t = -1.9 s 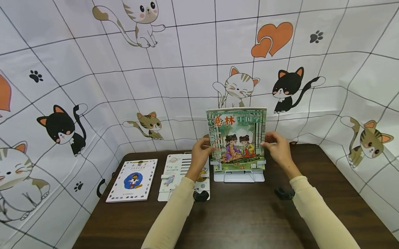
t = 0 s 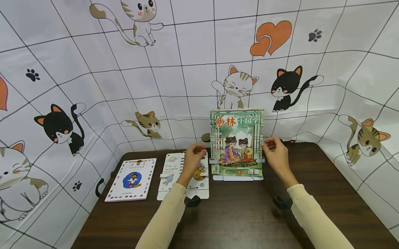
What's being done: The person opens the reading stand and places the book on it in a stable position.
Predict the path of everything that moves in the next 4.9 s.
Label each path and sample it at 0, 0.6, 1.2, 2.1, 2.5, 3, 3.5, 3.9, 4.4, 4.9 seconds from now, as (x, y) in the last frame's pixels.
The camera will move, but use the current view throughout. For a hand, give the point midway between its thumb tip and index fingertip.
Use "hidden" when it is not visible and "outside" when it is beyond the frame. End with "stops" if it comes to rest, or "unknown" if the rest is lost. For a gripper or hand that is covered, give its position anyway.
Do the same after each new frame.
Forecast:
left hand: (203, 148) (187, 163) (172, 181) (167, 193) (167, 193) (166, 195) (159, 183) (159, 171) (162, 173) (159, 170)
right hand: (260, 143) (230, 161) (203, 184) (195, 192) (194, 194) (194, 194) (204, 179) stops

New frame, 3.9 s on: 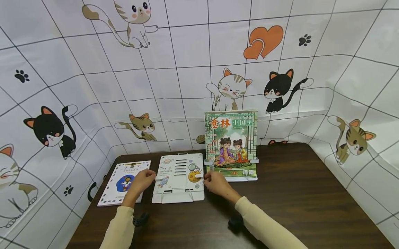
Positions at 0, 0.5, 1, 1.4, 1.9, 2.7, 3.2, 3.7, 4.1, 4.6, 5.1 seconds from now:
white reading stand with space cartoons: (180, 175) (179, 175) (178, 172) (174, 169) (168, 169) (167, 169) (168, 169) (168, 167) (167, 165) (163, 167) (161, 163)
left hand: (154, 174) (157, 175) (154, 173) (150, 168) (146, 162) (157, 148) (158, 153) (171, 168) (171, 171) (160, 170) (149, 167)
right hand: (202, 180) (201, 181) (201, 179) (197, 176) (189, 177) (173, 185) (173, 184) (171, 184) (173, 183) (195, 177) (195, 181)

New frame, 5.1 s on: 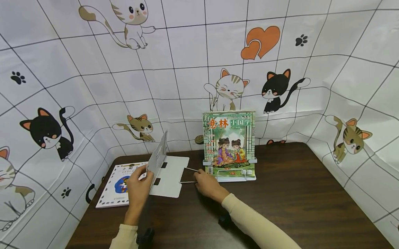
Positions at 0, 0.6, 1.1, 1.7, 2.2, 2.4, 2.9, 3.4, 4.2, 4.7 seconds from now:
white reading stand with space cartoons: (159, 164) (162, 163) (169, 162) (170, 162) (170, 162) (171, 163) (171, 165) (173, 168) stops
left hand: (147, 168) (140, 167) (143, 159) (145, 158) (146, 160) (146, 161) (145, 165) (147, 168) (148, 172) (150, 172)
right hand: (194, 181) (188, 197) (183, 203) (177, 198) (178, 178) (180, 174) (179, 171) (179, 172) (180, 172) (183, 172)

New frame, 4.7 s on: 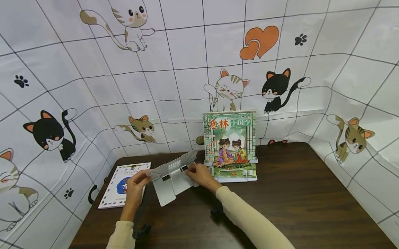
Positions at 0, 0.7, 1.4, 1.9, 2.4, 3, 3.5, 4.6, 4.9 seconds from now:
left hand: (151, 173) (148, 175) (155, 182) (175, 190) (169, 173) (175, 150) (181, 149) (159, 152) (154, 153)
right hand: (184, 173) (194, 152) (191, 143) (187, 139) (191, 148) (178, 202) (172, 196) (188, 169) (191, 161)

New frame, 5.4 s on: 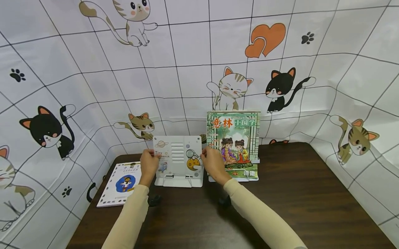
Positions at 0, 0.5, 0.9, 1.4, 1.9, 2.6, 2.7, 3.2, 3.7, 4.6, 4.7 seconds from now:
white picture book with blue circle: (125, 183) (125, 183) (125, 183) (125, 183) (125, 183) (126, 185) (127, 185) (127, 186) (125, 183) (150, 167) (154, 165)
left hand: (155, 153) (155, 152) (155, 152) (145, 159) (122, 179) (111, 187) (111, 189) (104, 186) (104, 183) (130, 166) (133, 164)
right hand: (199, 154) (198, 152) (199, 153) (190, 163) (167, 185) (153, 188) (153, 188) (153, 188) (149, 184) (170, 168) (174, 166)

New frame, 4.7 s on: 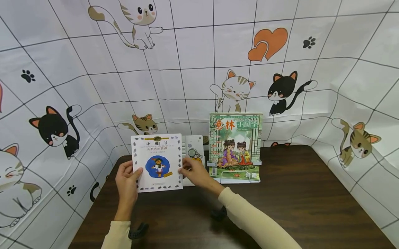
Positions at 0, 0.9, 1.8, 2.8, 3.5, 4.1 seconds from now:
white picture book with blue circle: (158, 165) (179, 146) (178, 147) (180, 147) (178, 157) (180, 159)
left hand: (137, 164) (160, 145) (161, 147) (162, 145) (159, 155) (159, 156)
right hand: (177, 167) (197, 150) stops

